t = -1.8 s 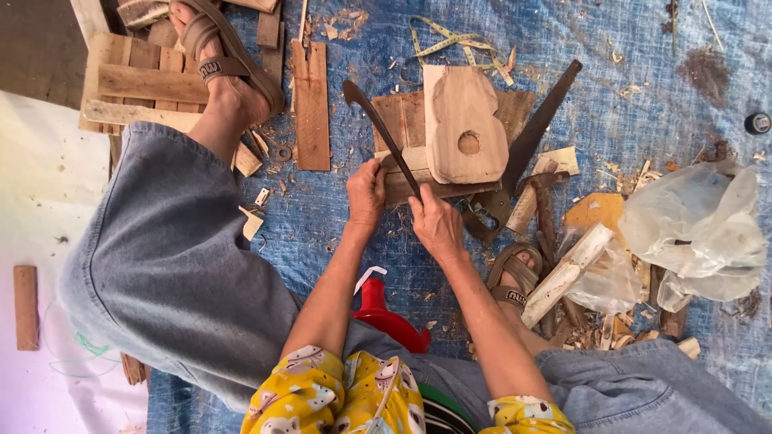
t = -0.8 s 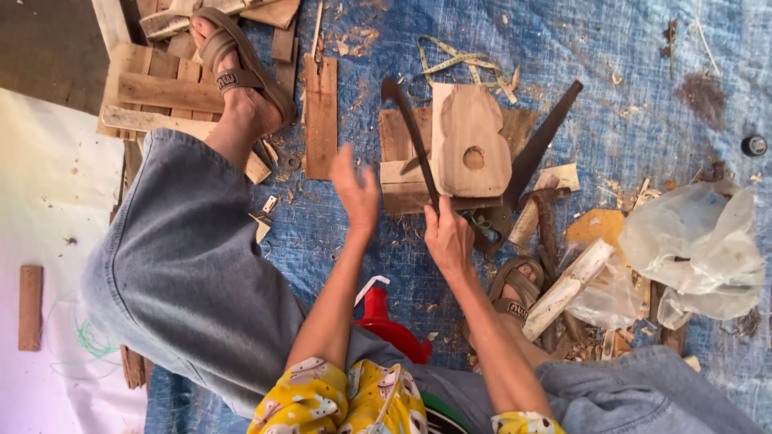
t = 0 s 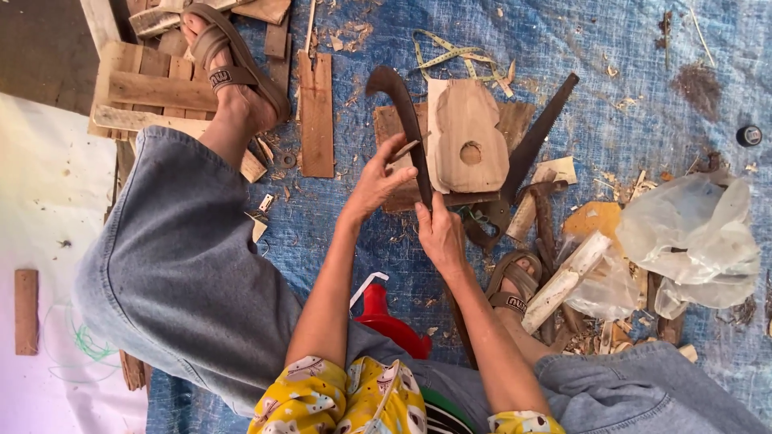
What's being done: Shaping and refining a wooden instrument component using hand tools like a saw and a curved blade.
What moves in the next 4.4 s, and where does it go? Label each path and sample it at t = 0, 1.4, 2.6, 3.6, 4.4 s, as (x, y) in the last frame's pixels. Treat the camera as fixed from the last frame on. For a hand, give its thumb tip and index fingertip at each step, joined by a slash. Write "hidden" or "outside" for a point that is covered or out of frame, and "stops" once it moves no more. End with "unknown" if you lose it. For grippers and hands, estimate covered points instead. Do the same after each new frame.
curved billhook blade with wooden handle: (423, 178) (530, 161) (564, 188) (562, 196) (562, 196)
small flat brown wood piece: hidden (440, 196) (408, 176) (420, 157) (420, 164)
narrow brown wood sliver: (404, 151) (347, 184) stops
left hand: (421, 168)/(405, 132) (427, 157)/(419, 142) (395, 171)/(392, 158) (422, 164)/(426, 150) (425, 170)/(426, 160)
right hand: (418, 203)/(423, 203) (445, 186)/(459, 184) (511, 182)/(539, 170) (473, 176)/(509, 154) (473, 178)/(508, 155)

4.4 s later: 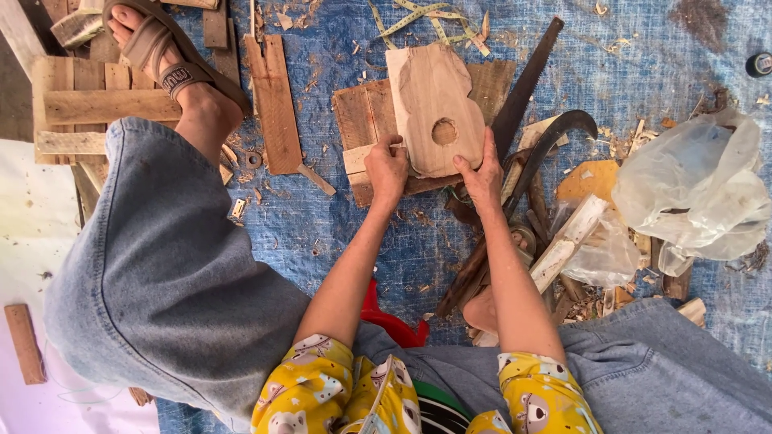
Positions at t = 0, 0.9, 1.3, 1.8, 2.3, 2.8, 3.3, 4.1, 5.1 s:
pale wooden strip with rounded end: (398, 107) (398, 107) (398, 107) (398, 107) (398, 107) (407, 114) (420, 117) (421, 119) (397, 132)
small flat brown wood piece: (397, 146) (405, 162) (406, 162) (403, 158) (396, 141) (401, 123) (404, 98) (394, 105) (377, 154)
left hand: (402, 152)/(403, 142) (414, 156)/(409, 152) (417, 166)/(408, 154) (412, 171)/(406, 149) (404, 155)/(399, 154) (420, 133)/(401, 120) (419, 98)/(411, 96) (407, 106)/(407, 108) (381, 158)/(368, 154)
right hand: (453, 155)/(488, 126) (451, 155)/(487, 126) (452, 154)/(488, 126) (453, 152)/(489, 126) (452, 154)/(489, 122) (459, 156)/(478, 128) (476, 130)/(489, 121) (480, 125)/(491, 120) (470, 159)/(481, 142)

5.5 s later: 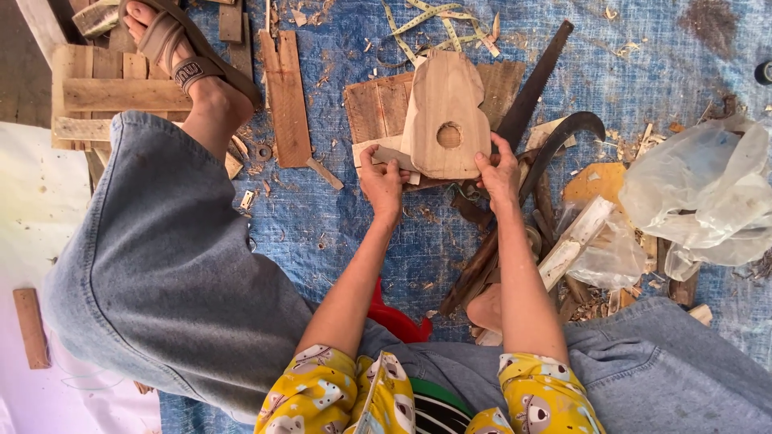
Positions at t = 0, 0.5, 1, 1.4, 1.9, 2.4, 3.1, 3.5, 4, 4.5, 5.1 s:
pale wooden strip with rounded end: (409, 125) (409, 125) (408, 120) (407, 120) (409, 115) (411, 110) stops
left hand: (391, 163)/(376, 147) (386, 159)/(371, 136) (400, 172)/(406, 163) (401, 162)/(410, 159) (405, 162)/(410, 149) (421, 151)/(412, 131) (413, 148)/(414, 145) (406, 151)/(408, 141) (410, 152)/(410, 137) (405, 150)/(407, 141) (410, 148)/(410, 143)
right hand: (480, 154)/(489, 138) (477, 156)/(488, 142) (478, 156)/(490, 142) (479, 157)/(490, 142) (478, 155)/(491, 140) (474, 156)/(490, 136) (429, 188)/(434, 139) (437, 182)/(434, 143) (439, 178)/(433, 144) (433, 177)/(432, 142) (432, 175)/(434, 140)

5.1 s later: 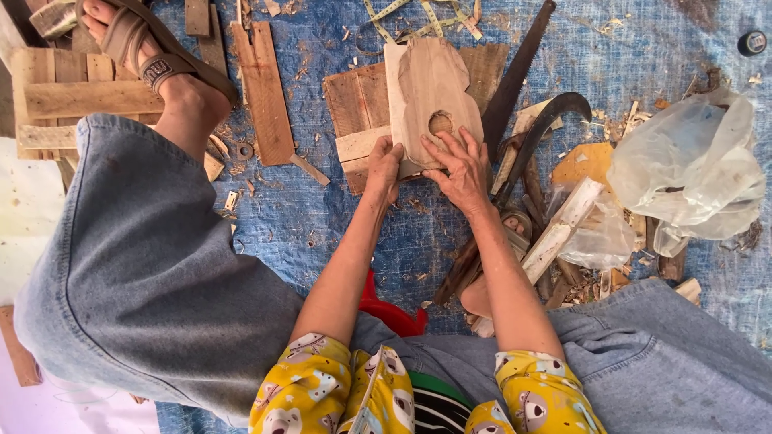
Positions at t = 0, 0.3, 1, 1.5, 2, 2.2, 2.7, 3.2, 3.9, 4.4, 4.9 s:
left hand: (398, 144)/(399, 139) (397, 144)/(398, 139) (400, 148)/(403, 144) (399, 147)/(400, 147) (400, 151)/(396, 150) (401, 155)/(392, 143) (407, 176)/(398, 144) (408, 178)/(398, 145) (410, 177)/(397, 147) (413, 161)/(397, 139) (399, 119)/(408, 131)
right hand: (422, 170)/(421, 135) (424, 171)/(422, 135) (425, 171)/(421, 137) (428, 171)/(422, 139) (426, 168)/(423, 137) (426, 168)/(423, 136) (427, 169)/(424, 136) (430, 173)/(423, 138) (431, 171)/(424, 138) (431, 171)/(424, 137) (444, 164)/(435, 132)

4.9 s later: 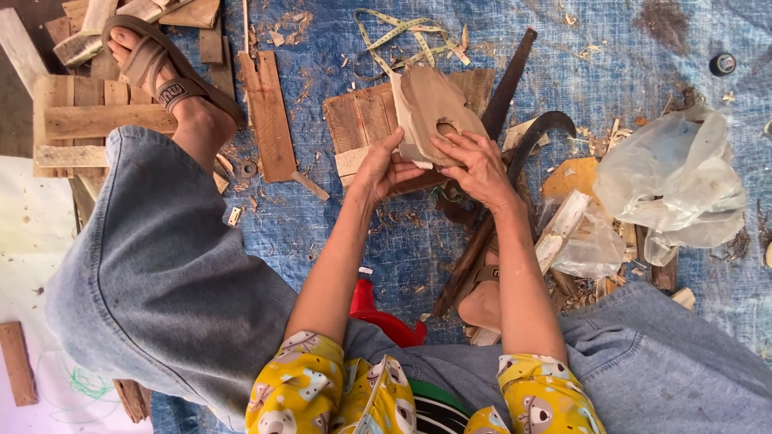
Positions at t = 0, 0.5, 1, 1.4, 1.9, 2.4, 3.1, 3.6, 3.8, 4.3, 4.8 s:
guitar-shaped wooden body with round hole: (440, 115) (448, 115) (454, 102) (435, 113) (411, 97) (418, 113) (420, 117) (411, 133) (408, 133) (414, 130) (414, 128)
pale wooden strip with rounded end: (407, 121) (418, 119) (403, 82) (363, 83) (355, 100) (326, 159) (325, 153) (325, 153) (325, 153) (325, 153) (331, 148)
small flat brown wood piece: hidden hidden hidden hidden hidden hidden hidden (321, 146) (364, 164) (340, 182) (318, 199)
left hand: (398, 128)/(406, 141) (414, 112)/(424, 131) (413, 106)/(419, 108) (383, 114)/(384, 108) (379, 124)/(375, 107) (339, 146)/(356, 159) (418, 142)/(405, 132) (335, 144)/(333, 147) (381, 167)/(374, 170) (346, 159)/(339, 169) (320, 171)/(309, 148)
right hand: (441, 171)/(432, 140) (450, 160)/(448, 129) (470, 137)/(471, 107) (470, 142)/(466, 116) (439, 154)/(441, 121) (420, 163)/(427, 134) (414, 176)/(422, 143) (401, 200)/(395, 171) (430, 160)/(435, 145) (439, 165)/(465, 159) (441, 164)/(461, 161)

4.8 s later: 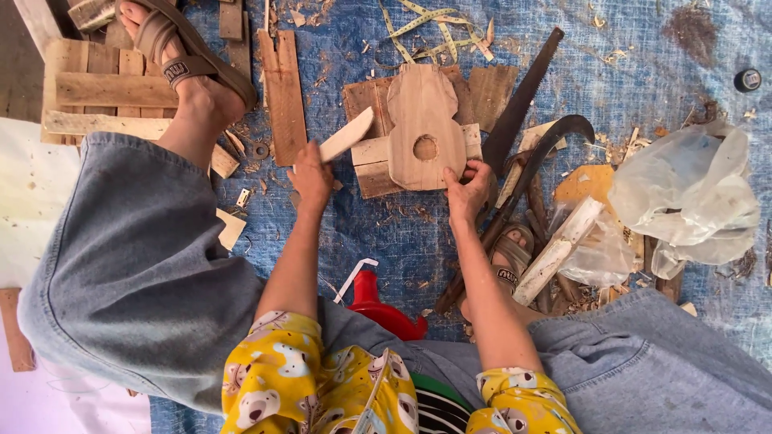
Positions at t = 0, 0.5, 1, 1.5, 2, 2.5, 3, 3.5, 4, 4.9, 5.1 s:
guitar-shaped wooden body with round hole: (425, 128) (429, 129) (426, 127) (426, 126) (427, 126) (428, 127) (433, 126) (431, 125) (433, 122) (447, 118) (447, 118)
pale wooden strip with rounded end: (338, 142) (365, 135) (379, 129) (380, 126) (384, 121) (384, 119) (389, 117) (389, 118) (389, 112) (402, 90) (375, 110)
small flat brown wood piece: (325, 193) (300, 210) stops
left hand: (325, 164)/(315, 140) (373, 142)/(370, 141) (384, 148)/(375, 126) (379, 143)/(376, 124) (396, 132)/(385, 122) (386, 140)/(388, 138) (392, 146)/(392, 141) (385, 148)/(385, 142) (382, 143)/(388, 137) (430, 125)/(392, 98) (396, 145)/(387, 124)
right hand: (449, 166)/(470, 164) (471, 160)/(470, 158) (472, 158)/(470, 156) (468, 157)/(468, 153) (457, 162)/(471, 153) (456, 163)/(473, 152) (441, 168)/(451, 152) (431, 171)/(446, 150) (432, 169)/(446, 148) (420, 150)/(425, 128) (413, 158)/(415, 136)

